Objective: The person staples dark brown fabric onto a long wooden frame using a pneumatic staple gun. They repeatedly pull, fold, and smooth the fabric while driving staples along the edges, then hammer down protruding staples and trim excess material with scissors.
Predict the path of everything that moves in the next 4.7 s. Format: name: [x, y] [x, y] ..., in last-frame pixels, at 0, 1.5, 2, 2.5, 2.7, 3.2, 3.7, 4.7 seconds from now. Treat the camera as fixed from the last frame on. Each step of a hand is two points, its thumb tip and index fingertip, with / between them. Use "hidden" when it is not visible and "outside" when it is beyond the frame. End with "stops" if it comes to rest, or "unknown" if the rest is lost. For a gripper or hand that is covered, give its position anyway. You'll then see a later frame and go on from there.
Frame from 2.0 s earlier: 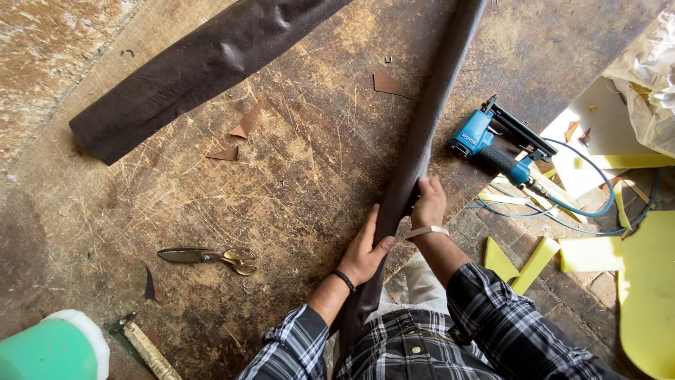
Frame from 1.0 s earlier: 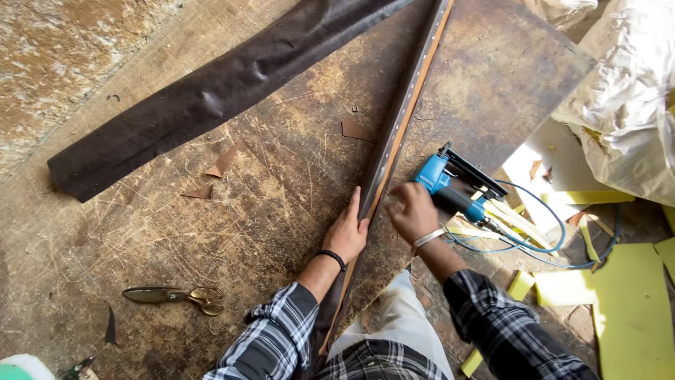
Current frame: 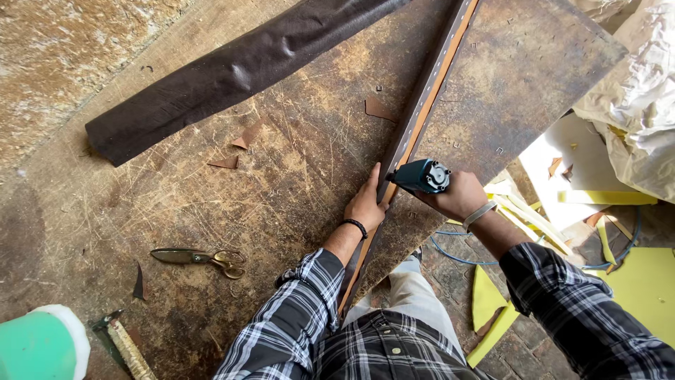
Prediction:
long wooden frame wrapped in dark brown fabric: [409, 132] [416, 127] [419, 100] [429, 98] [433, 101] [436, 99] [441, 101] [427, 114]
blue pneumatic staple gun: [424, 182] [478, 133] [478, 133] [478, 133] [472, 145] [439, 169] [429, 182] [481, 140]
left hand: [385, 205]/[377, 162] [380, 203]/[376, 176] [410, 163]/[396, 125] [395, 192]/[389, 150] [391, 197]/[386, 156] [390, 196]/[384, 155] [391, 201]/[389, 155] [400, 199]/[389, 160]
right hand: [416, 191]/[445, 193] [412, 181]/[400, 182] [410, 172]/[401, 176] [405, 179]/[404, 184] [456, 170]/[479, 138] [446, 186]/[456, 179] [434, 199]/[456, 199] [423, 204]/[419, 204]

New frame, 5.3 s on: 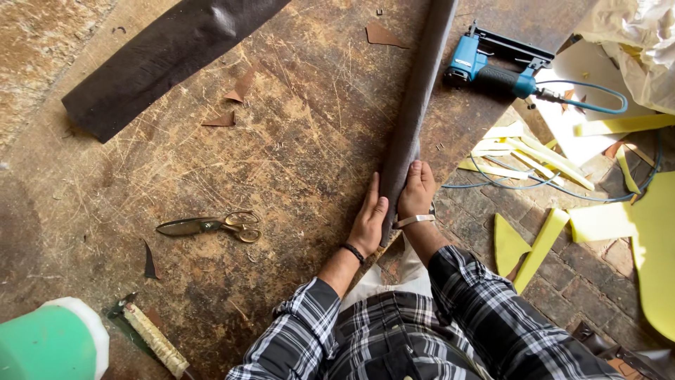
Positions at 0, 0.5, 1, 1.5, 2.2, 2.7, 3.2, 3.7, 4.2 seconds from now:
long wooden frame wrapped in dark brown fabric: [426, 69] [441, 54] [429, 48] [442, 25] [450, 35] [446, 33] [439, 57] [435, 62] [436, 69]
blue pneumatic staple gun: [494, 65] [494, 65] [494, 65] [482, 88] [436, 174] [422, 196] [417, 212] [412, 219] [413, 222]
left hand: [383, 200]/[375, 176] [433, 158]/[420, 114] [388, 189]/[372, 152] [386, 190]/[373, 154] [386, 200]/[375, 152] [379, 201]/[370, 155] [384, 216]/[367, 182] [388, 220]/[367, 182] [390, 215]/[369, 179]
right hand: [417, 163]/[405, 170] [419, 172]/[409, 168] [424, 161]/[425, 157] [463, 117]/[476, 70] [435, 181]/[449, 171] [423, 204]/[442, 200] [421, 219]/[433, 209] [419, 223]/[431, 212] [420, 227]/[434, 220]

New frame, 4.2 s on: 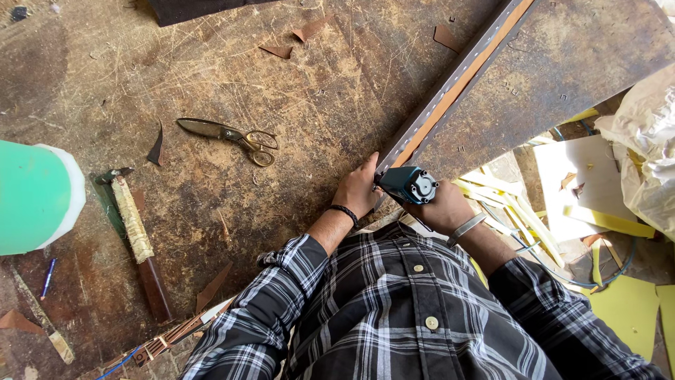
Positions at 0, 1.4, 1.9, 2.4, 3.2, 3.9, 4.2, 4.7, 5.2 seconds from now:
long wooden frame wrapped in dark brown fabric: [462, 79] [435, 74] [435, 74] [435, 74] [435, 74] [435, 74] [446, 64] [461, 77] [462, 78]
blue pneumatic staple gun: [409, 190] [272, 132] [163, 173] [173, 187] [320, 167] [398, 148] [405, 147] [379, 172] [382, 174]
left hand: [380, 190]/[372, 150] [224, 205]/[228, 199] outside outside [278, 191]/[275, 165] [347, 153]/[370, 180] [348, 185]/[314, 160] [358, 188]/[341, 175] [362, 191]/[343, 178]
right hand: [407, 205]/[419, 204] [282, 136]/[268, 131] [179, 174]/[179, 171] [182, 186]/[188, 181] [335, 172]/[319, 161] [399, 161]/[387, 160] [395, 167]/[401, 171] [382, 193]/[391, 196] [383, 194]/[392, 199]

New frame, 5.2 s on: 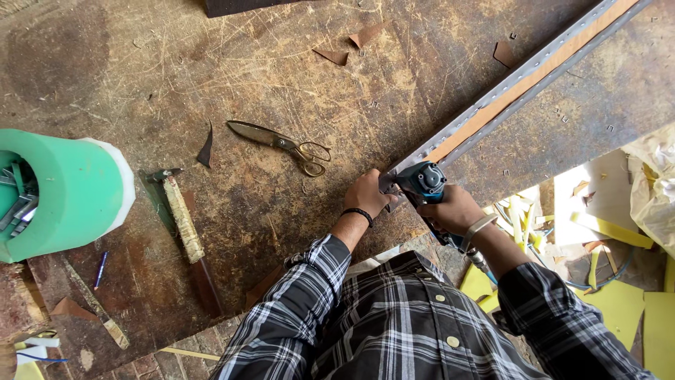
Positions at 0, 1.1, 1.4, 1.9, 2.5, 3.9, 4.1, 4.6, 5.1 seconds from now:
long wooden frame wrapped in dark brown fabric: [519, 87] [502, 84] [502, 84] [502, 84] [504, 63] [479, 76] [447, 81] [447, 81] [497, 72]
blue pneumatic staple gun: [424, 190] [466, 182] [489, 173] [483, 163] stops
hammer with tape-wrapped handle: [191, 241] [166, 206] [248, 185] [514, 132] [574, 120] [588, 109] [564, 84] [347, 111] [204, 173]
left hand: [397, 200]/[378, 182] [174, 188]/[167, 192] [239, 143]/[236, 138] [511, 94]/[506, 96] [492, 71]/[473, 45] [502, 71]/[486, 44] [512, 119]/[493, 91] [346, 171]/[339, 170] [232, 214]/[216, 215]
right hand: [422, 211]/[430, 217] [458, 187]/[462, 162] [472, 186]/[481, 155] [518, 149]/[504, 132] [550, 125]/[550, 115] [547, 120]/[553, 105] [517, 105]/[531, 77] [386, 151]/[379, 142] [360, 168]/[369, 159]

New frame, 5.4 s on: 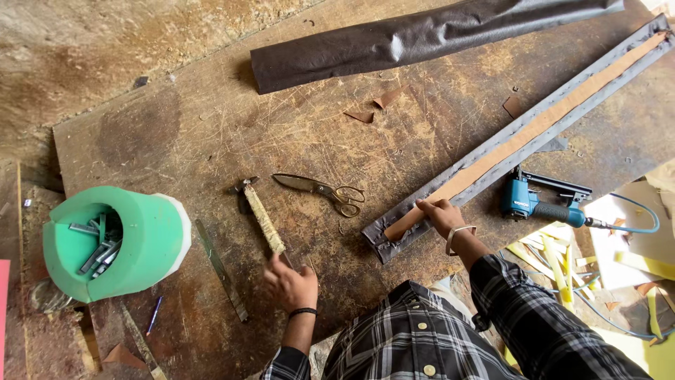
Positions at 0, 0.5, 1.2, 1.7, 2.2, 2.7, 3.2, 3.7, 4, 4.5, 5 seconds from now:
long wooden frame wrapped in dark brown fabric: [527, 135] [522, 139] [533, 156] [625, 214] outside outside outside outside outside outside hidden
left hand: [302, 266]/[277, 255] [384, 238]/[377, 221] [378, 200]/[364, 224] [450, 236]/[424, 253] [587, 330]/[551, 330] [613, 356]/[577, 353] [551, 352]/[535, 345] [550, 336]/[536, 333] [579, 348]/[563, 342] [628, 366]/[613, 354] [485, 334]/[478, 329]
right hand: [420, 202]/[431, 209] [428, 192]/[433, 202] [451, 202]/[454, 192] [534, 254]/[533, 239] outside/[650, 371] outside outside outside outside outside outside/[560, 372]

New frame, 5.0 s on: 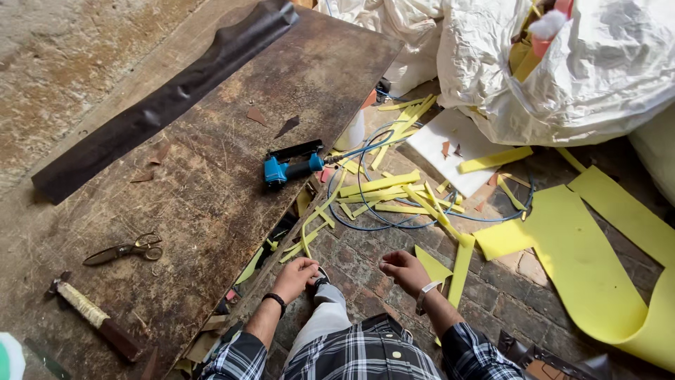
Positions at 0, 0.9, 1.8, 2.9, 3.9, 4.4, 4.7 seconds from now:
long loose dark brown fabric piece: [174, 97] [174, 97] [238, 93] [238, 174] [272, 182] [283, 201] [292, 203]
blue pneumatic staple gun: [292, 166] [271, 152] [232, 31] [232, 31] [232, 31] [277, 17] outside
brass-handled scissors: [124, 250] [124, 250] [124, 250] [117, 279] [107, 331] stops
left hand: [314, 267]/[316, 266] [258, 210]/[259, 207] [263, 191]/[264, 195] [171, 276]/[173, 282] [260, 189]/[242, 152] [282, 184]/[263, 153] [294, 184]/[269, 158]
right hand: [384, 266]/[386, 260] [302, 175]/[294, 162] [231, 86]/[205, 62] [243, 175]/[225, 145] [275, 171]/[253, 147] [320, 65]/[308, 44] [334, 21]/[333, 10]

